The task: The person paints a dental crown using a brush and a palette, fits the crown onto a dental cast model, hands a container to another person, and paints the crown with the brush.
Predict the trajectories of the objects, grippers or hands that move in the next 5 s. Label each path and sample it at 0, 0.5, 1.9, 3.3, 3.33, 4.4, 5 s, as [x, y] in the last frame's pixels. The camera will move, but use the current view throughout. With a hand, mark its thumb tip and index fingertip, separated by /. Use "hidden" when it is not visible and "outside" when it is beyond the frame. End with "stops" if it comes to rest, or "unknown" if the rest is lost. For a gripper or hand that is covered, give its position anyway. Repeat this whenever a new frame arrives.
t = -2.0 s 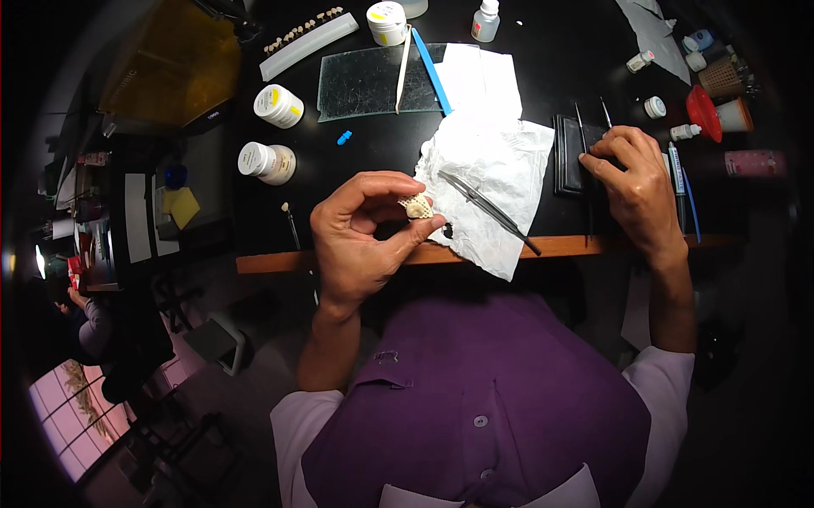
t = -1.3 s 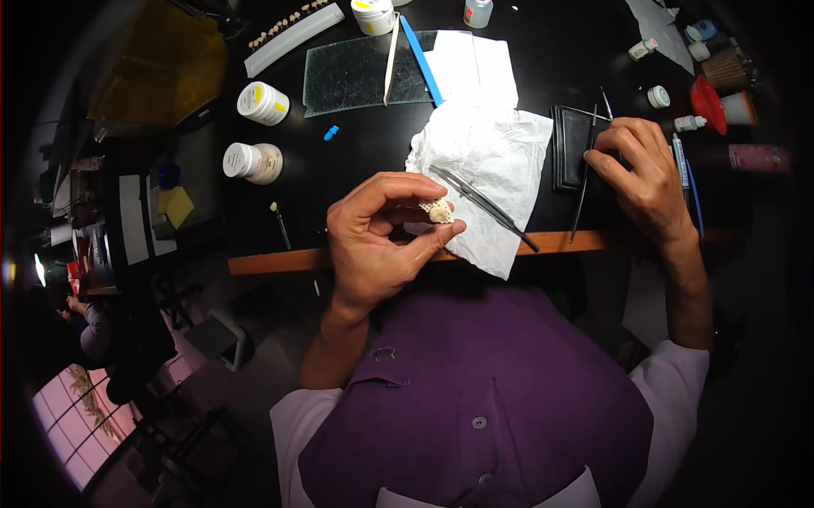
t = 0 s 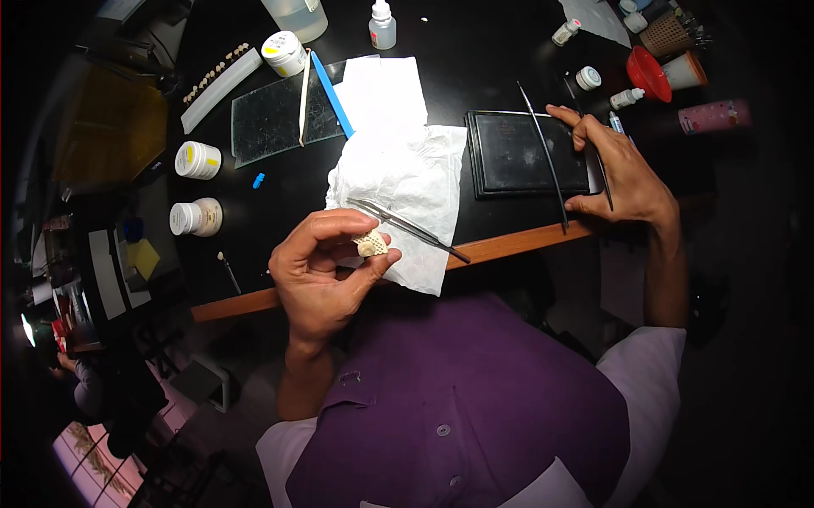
fine black paintbrush with metal ferrule: [595, 147] [602, 115] [565, 142] [561, 116] [561, 116] [565, 118] [460, 281]
black rectangular palette lid: [528, 154] [524, 109] [481, 67] stops
long thin dark blue brush: [548, 154] [550, 113] [498, 62] stops
right hand: [575, 190]/[584, 142] [573, 151]/[584, 94] [527, 116]/[520, 99] [508, 112]/[509, 122] [508, 112]/[509, 122] [511, 111]/[514, 120] [430, 264]/[441, 254]

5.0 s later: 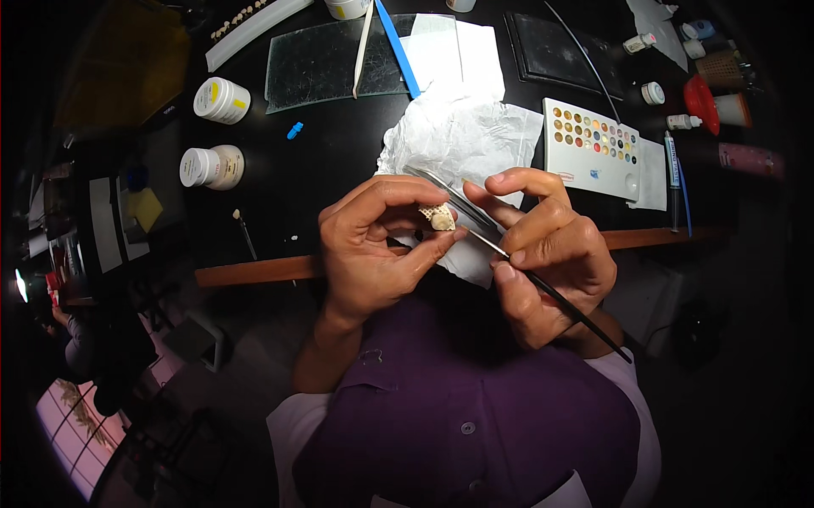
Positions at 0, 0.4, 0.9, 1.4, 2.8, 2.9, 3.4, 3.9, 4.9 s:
fine black paintbrush with metal ferrule: [539, 284] [540, 290] [533, 298] [533, 298] [532, 297] [532, 298] [539, 291] [536, 294] [620, 171]
right hand: [498, 257]/[518, 250] [490, 254]/[513, 254] [478, 255]/[508, 259] [476, 255]/[505, 260] [476, 254]/[503, 260] [477, 253]/[505, 259] [482, 249]/[509, 252] [480, 250]/[509, 256] [584, 142]/[595, 137]

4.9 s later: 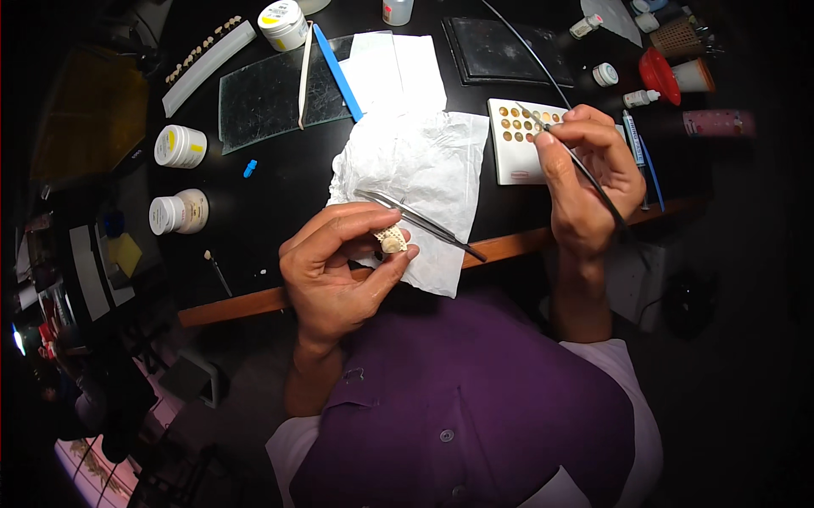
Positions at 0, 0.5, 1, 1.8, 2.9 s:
fine black paintbrush with metal ferrule: [579, 163] [586, 98] [558, 90] [588, 90] [508, 297]
right hand: [537, 139]/[548, 132] [533, 98]/[539, 107] [519, 94]/[527, 102] [533, 92]/[540, 100] [447, 256]/[465, 262]

